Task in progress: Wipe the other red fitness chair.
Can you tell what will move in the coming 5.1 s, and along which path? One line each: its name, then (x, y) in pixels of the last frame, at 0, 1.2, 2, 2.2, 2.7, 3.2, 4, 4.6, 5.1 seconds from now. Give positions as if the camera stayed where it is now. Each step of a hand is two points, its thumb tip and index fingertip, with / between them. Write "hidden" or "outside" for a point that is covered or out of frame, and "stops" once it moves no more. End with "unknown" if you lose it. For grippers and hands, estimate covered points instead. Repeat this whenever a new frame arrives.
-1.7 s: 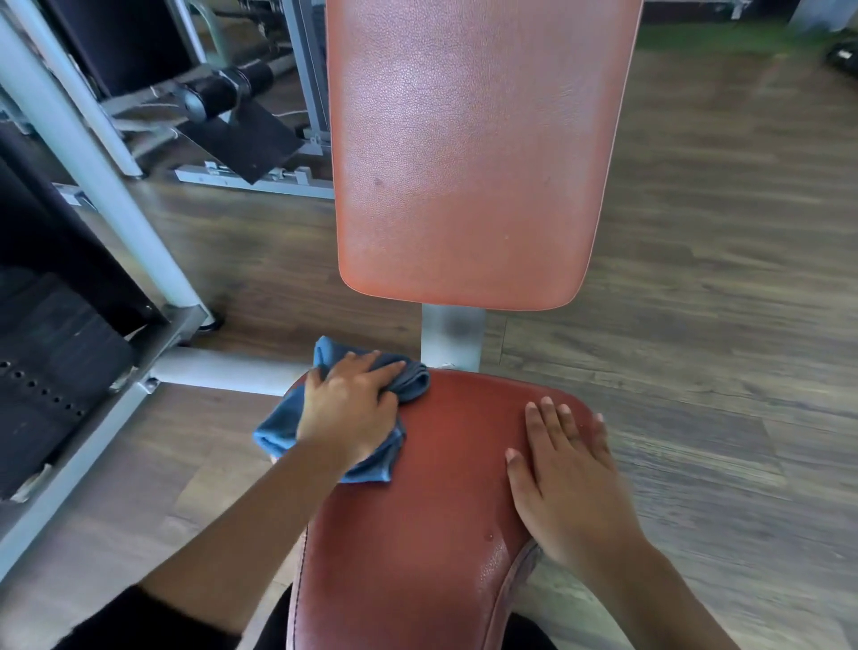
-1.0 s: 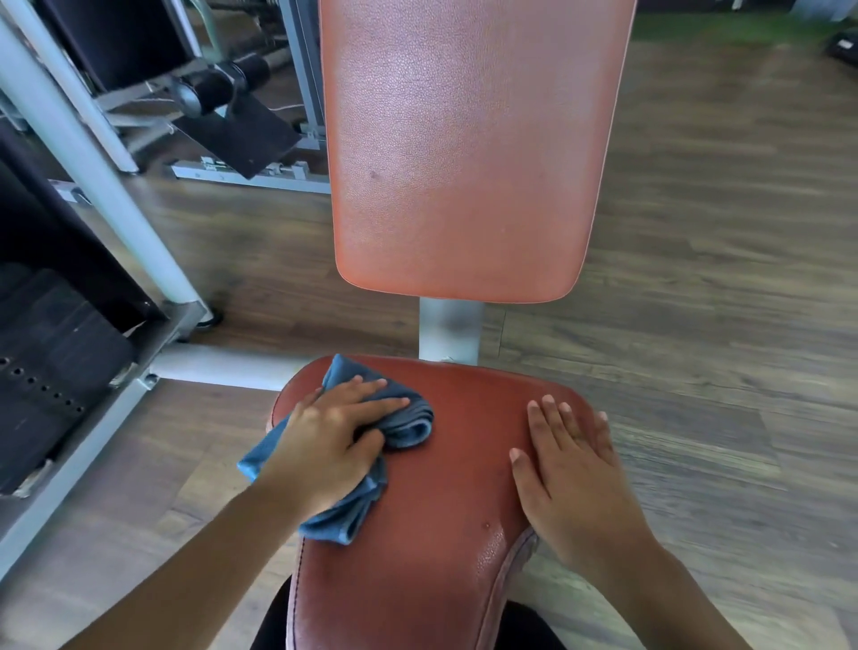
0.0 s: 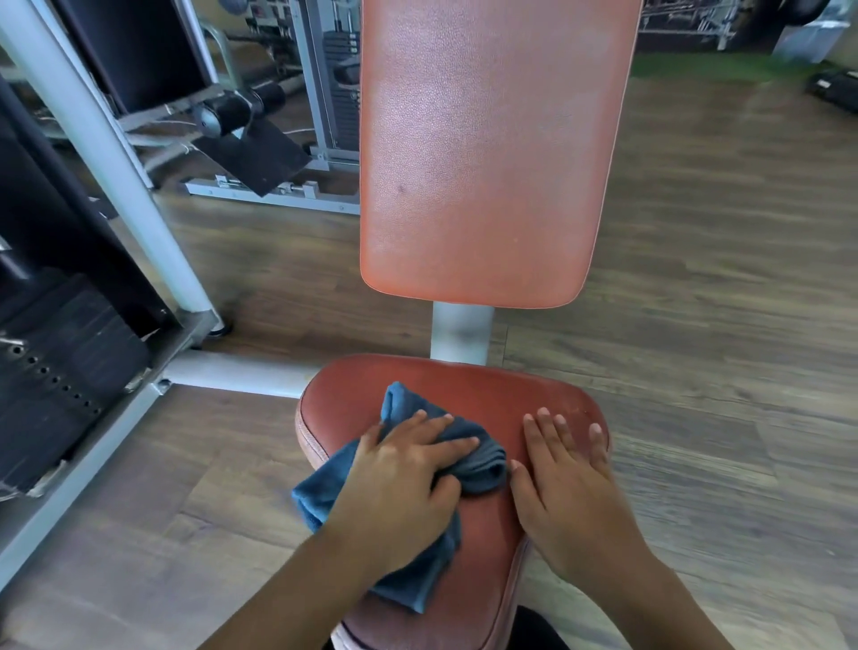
blue cleaning cloth: (399, 490) (437, 437) (547, 443) (550, 433) (543, 439) (537, 449) (538, 431) (492, 528) (479, 573)
left hand: (453, 471)/(483, 427) (372, 375)/(375, 345) (406, 384)/(381, 347) (406, 381)/(383, 347) (404, 387)/(383, 348) (405, 385)/(384, 346) (405, 386)/(384, 349) (404, 388)/(384, 351) (383, 443)/(380, 381)
right hand: (518, 464)/(531, 408) (401, 399)/(432, 355) (495, 395)/(525, 355) (494, 388)/(508, 351) (486, 407)/(485, 363) (494, 425)/(481, 375) (488, 397)/(485, 355) (459, 523)/(434, 459) (429, 560)/(404, 476)

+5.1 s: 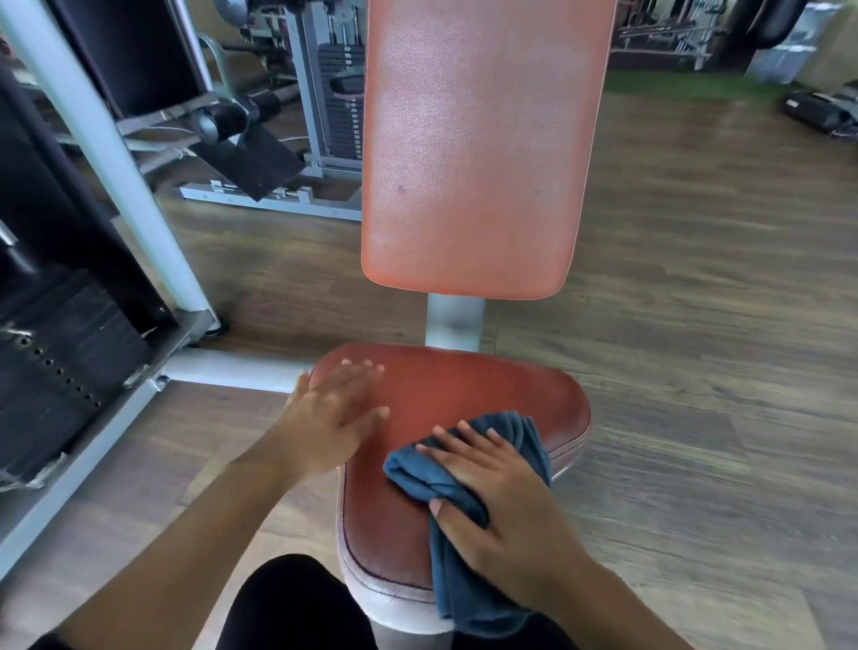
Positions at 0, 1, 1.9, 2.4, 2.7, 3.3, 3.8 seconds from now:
blue cleaning cloth: (475, 512) (531, 434) (544, 416) (530, 418) (474, 407) (469, 414) (390, 376)
left hand: (387, 410)/(383, 360) (405, 422)/(390, 368) (390, 388)/(385, 344) (396, 391)/(389, 348) (390, 394)/(384, 349) (518, 381)/(492, 330) (440, 359)/(424, 329)
right hand: (432, 500)/(408, 435) (489, 398)/(483, 362) (509, 373)/(506, 350) (495, 373)/(493, 337) (432, 367)/(431, 331) (522, 372)/(526, 349) (523, 380)/(527, 349)

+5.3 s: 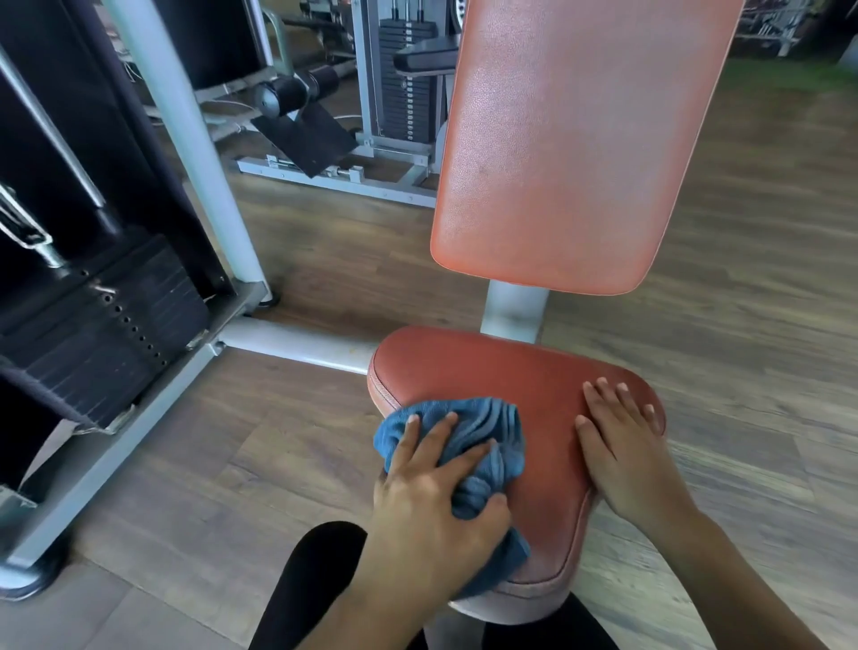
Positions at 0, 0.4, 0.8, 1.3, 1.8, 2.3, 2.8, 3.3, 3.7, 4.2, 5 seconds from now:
blue cleaning cloth: (453, 485) (458, 467) (472, 383) (470, 383) (498, 382) (482, 368) (449, 358) (485, 378) (528, 385) (548, 366) (422, 369)
left hand: (504, 505)/(503, 444) (501, 470)/(497, 415) (527, 386)/(526, 349) (517, 389)/(515, 354) (534, 388)/(535, 354) (531, 365)/(523, 337) (500, 354)/(489, 328) (535, 385)/(531, 350) (579, 398)/(586, 363) (586, 376)/(599, 357) (468, 372)/(453, 349)
right hand: (582, 411)/(588, 377) (593, 401)/(605, 370) (618, 391)/(632, 363) (636, 401)/(634, 361) stops

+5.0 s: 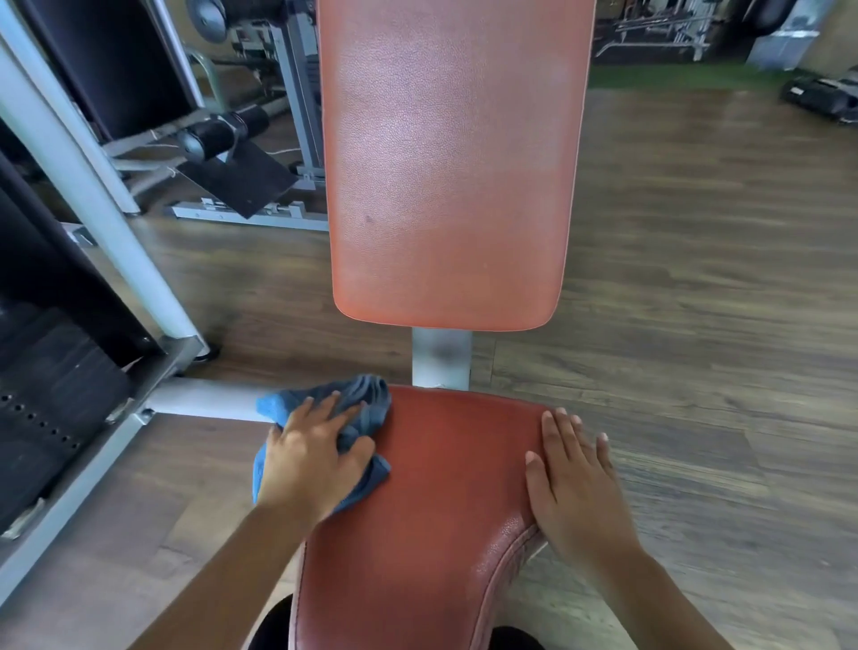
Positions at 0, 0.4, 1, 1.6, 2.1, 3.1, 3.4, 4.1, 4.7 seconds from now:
blue cleaning cloth: (323, 442) (351, 421) (413, 439) (436, 464) (426, 462) (515, 467) (512, 476) (417, 599) (520, 481)
left hand: (370, 442)/(363, 411) (401, 413)/(405, 380) (459, 448)/(470, 404) (494, 466)/(492, 412) (338, 416)/(340, 382) (342, 419)/(344, 396) (340, 417)/(343, 390) (313, 515)/(331, 451) (318, 512)/(333, 448)
right hand: (541, 457)/(550, 402) (542, 455)/(553, 401) (542, 458)/(551, 403) (551, 438)/(553, 397) (370, 436)/(390, 376) (448, 462)/(455, 397) (447, 466)/(455, 409) (310, 649)/(341, 547) (459, 460)/(477, 407)

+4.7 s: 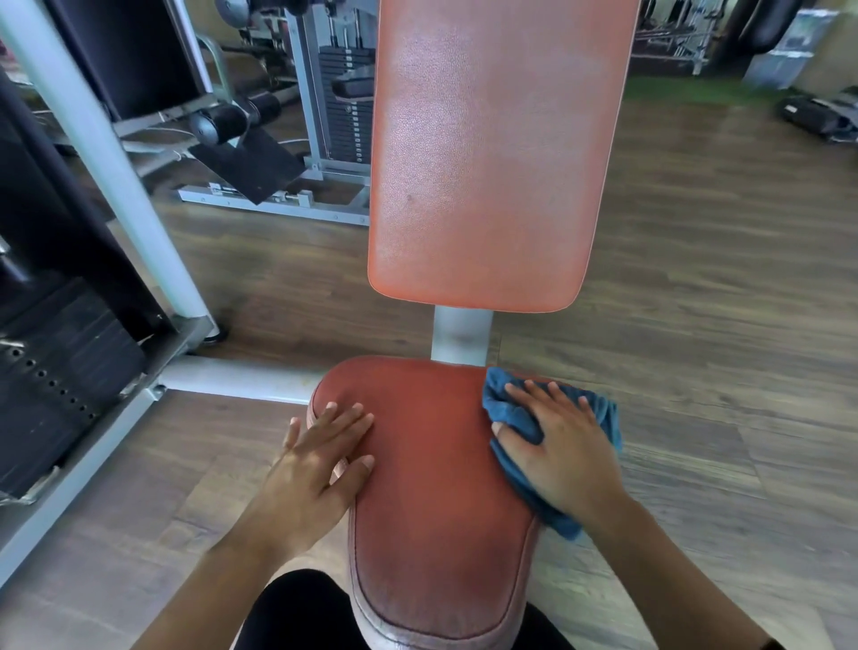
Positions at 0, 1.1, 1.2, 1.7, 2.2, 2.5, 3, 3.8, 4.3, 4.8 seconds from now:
blue cleaning cloth: (551, 444) (505, 410) (502, 419) (517, 419) (515, 422) (484, 441) (488, 437) (524, 426) (501, 411) (532, 434)
left hand: (369, 462)/(375, 409) (373, 398)/(374, 365) stops
right hand: (496, 422)/(507, 378) (447, 392)/(452, 350) (449, 413)/(445, 361) (458, 396)/(467, 349) (454, 401)/(462, 356) (425, 453)/(416, 382) (424, 436)/(422, 374) (465, 396)/(477, 355) (444, 389)/(445, 349) (494, 424)/(478, 368)

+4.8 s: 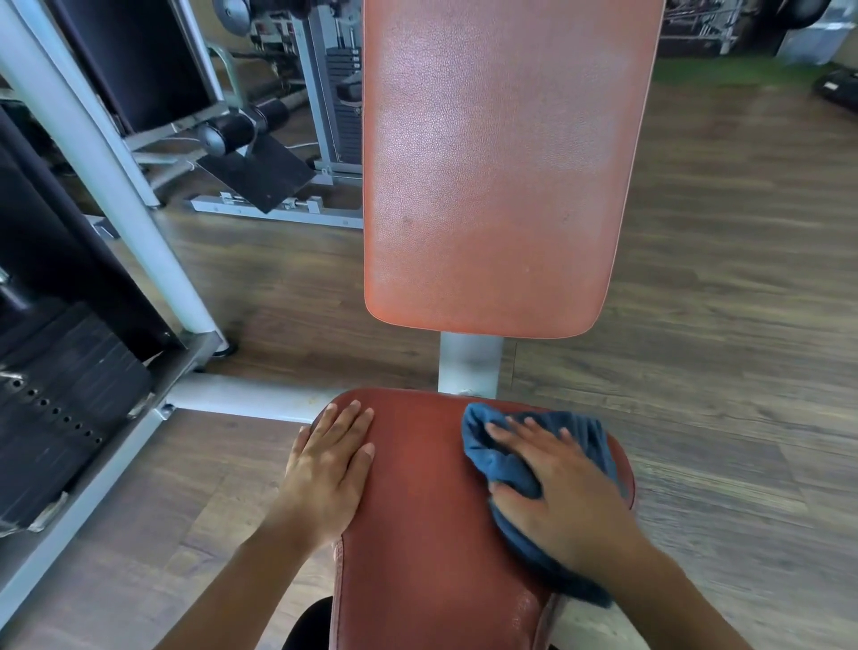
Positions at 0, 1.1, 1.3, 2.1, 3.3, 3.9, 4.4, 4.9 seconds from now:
blue cleaning cloth: (544, 493) (552, 498) (566, 474) (464, 490) (398, 449) (396, 473) (386, 511) (402, 475)
left hand: (367, 446)/(371, 405) (366, 445)/(372, 404) (366, 446)/(373, 402) (347, 427)/(354, 392) (476, 434)/(458, 393) (476, 467)/(461, 411) (442, 508)/(459, 458) (464, 461)/(467, 422)
right hand: (500, 486)/(484, 409) (510, 490)/(496, 416) (510, 443)/(502, 388) (391, 477)/(391, 414) (543, 464)/(532, 404) stops

